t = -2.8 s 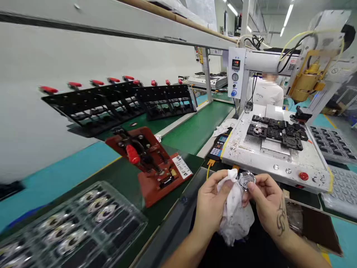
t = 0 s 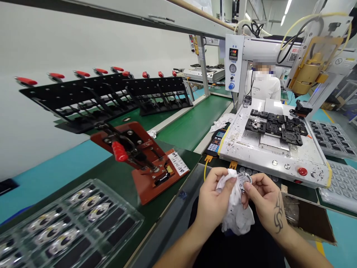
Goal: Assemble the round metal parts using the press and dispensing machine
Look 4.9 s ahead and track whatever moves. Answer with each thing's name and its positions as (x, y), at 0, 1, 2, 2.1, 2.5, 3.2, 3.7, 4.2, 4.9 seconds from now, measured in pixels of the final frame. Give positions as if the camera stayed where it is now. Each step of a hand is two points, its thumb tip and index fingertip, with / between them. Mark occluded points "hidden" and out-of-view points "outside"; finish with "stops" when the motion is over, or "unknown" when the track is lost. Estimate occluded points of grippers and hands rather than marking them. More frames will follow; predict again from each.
white wiping cloth: (236, 206) (229, 114) (225, 120) stops
round silver watch case: (244, 181) hidden (258, 195) (257, 197) (254, 196) (200, 198) (170, 174) (159, 172) (145, 182)
round silver watch case: hidden hidden hidden hidden hidden hidden (149, 181) (157, 178) (44, 235)
red-handled press lever: (120, 151) (120, 151) (120, 151) (120, 151) (120, 151) (102, 121) (90, 101) (102, 107) (102, 107)
left hand: (232, 175)/(228, 177) (230, 103)/(227, 105) (254, 194)/(249, 188) (252, 192)/(248, 189) (252, 195)/(245, 191) (134, 171)/(143, 171) (2, 70)/(47, 82) (163, 182)/(164, 175) (66, 235)/(68, 220)

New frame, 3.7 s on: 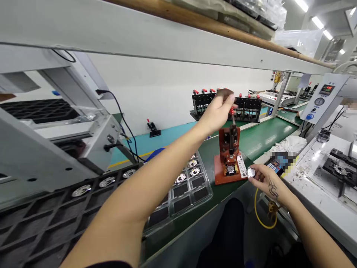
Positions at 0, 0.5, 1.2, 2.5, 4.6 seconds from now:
round silver watch case: (251, 173) (238, 166) (229, 168) hidden (231, 172)
round silver watch case: (230, 169) (230, 169) (198, 172) (215, 194) (46, 206)
red-handled press lever: (232, 112) (238, 144) stops
left hand: (230, 98)/(234, 103) (232, 175)/(233, 169) (202, 178)/(200, 169) (219, 203)/(222, 185) (148, 179)/(149, 178)
right hand: (251, 179)/(249, 170) (238, 171)/(237, 164) (232, 174)/(234, 173) (228, 186)/(223, 183) (261, 226)/(256, 222)

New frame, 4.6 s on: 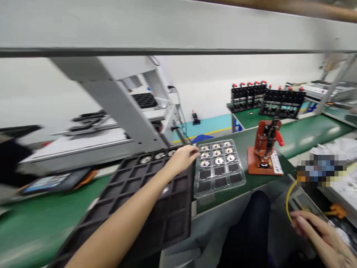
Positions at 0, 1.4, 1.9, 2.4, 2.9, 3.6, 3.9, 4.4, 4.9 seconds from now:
round silver watch case: (230, 157) (315, 198) outside hidden outside outside outside stops
round silver watch case: hidden outside outside outside outside outside outside (339, 230) (334, 233)
left hand: (196, 155)/(196, 155) (287, 187)/(282, 186) outside outside outside outside outside (333, 238)/(339, 230) (325, 240)/(332, 235)
right hand: (296, 221)/(288, 216) outside outside outside outside outside unknown

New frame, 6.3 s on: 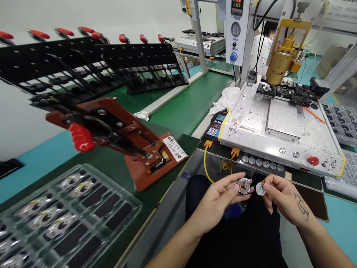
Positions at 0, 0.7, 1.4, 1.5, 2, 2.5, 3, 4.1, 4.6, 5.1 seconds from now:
round silver watch case: hidden hidden hidden hidden hidden hidden hidden (130, 171) outside hidden
round silver watch case: (243, 186) (242, 188) (243, 190) (243, 190) (240, 181) (233, 184) (218, 176) (164, 150) (150, 163) (150, 171)
small round case-back disc: (261, 188) (243, 190) (243, 191) (243, 192) (239, 182) (230, 186) (204, 192) (133, 161) (118, 176) (80, 197)
left hand: (241, 184)/(246, 174) (241, 190)/(244, 174) (243, 192)/(247, 177) (245, 194)/(248, 179) (238, 188)/(235, 172) (235, 188)/(233, 189) (117, 168)/(124, 167) (157, 167)/(156, 161) (43, 218)/(50, 202) outside
right hand: (264, 183)/(265, 192) (248, 185)/(252, 192) (248, 187)/(251, 193) (247, 188)/(252, 194) (242, 182)/(244, 183) (235, 186)/(237, 183) (223, 182)/(215, 168) (165, 156)/(166, 149) (156, 169)/(161, 165) unknown

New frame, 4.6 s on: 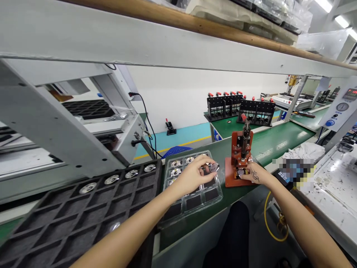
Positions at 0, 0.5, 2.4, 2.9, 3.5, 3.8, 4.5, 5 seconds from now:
round silver watch case: (213, 168) (214, 177) (31, 208) (50, 203) (50, 203) hidden hidden hidden
round silver watch case: (194, 178) (194, 178) (194, 178) (194, 178) (208, 173) (298, 214) outside outside
red-handled press lever: (244, 118) (247, 113) (251, 149) stops
left hand: (215, 173)/(216, 167) (214, 183)/(217, 171) (65, 192)/(55, 198) (132, 178)/(133, 176) (207, 177)/(211, 179) (293, 213)/(306, 218) outside outside
right hand: (241, 178)/(244, 177) (261, 95)/(241, 104) unknown

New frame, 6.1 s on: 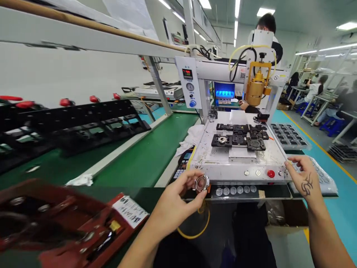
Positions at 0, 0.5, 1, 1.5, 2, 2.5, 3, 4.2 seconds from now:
round silver watch case: (201, 182) (250, 201) (249, 208) (251, 197) (243, 201) (225, 205) (224, 215) (215, 226)
small round case-back disc: hidden hidden hidden hidden (258, 201) (251, 203) (244, 207) (238, 219)
left hand: (206, 186)/(204, 174) (249, 214)/(253, 202) (247, 218)/(251, 207) (250, 207)/(252, 198) (248, 212)/(242, 199) (232, 214)/(225, 202) (223, 211)/(228, 206) (218, 224)/(225, 211)
right hand: (284, 159)/(286, 157) (261, 201)/(254, 194) (257, 200)/(252, 193) (272, 207)/(269, 206) (259, 196)/(261, 198) (255, 204)/(254, 206) (245, 201)/(247, 206) (240, 213)/(245, 222)

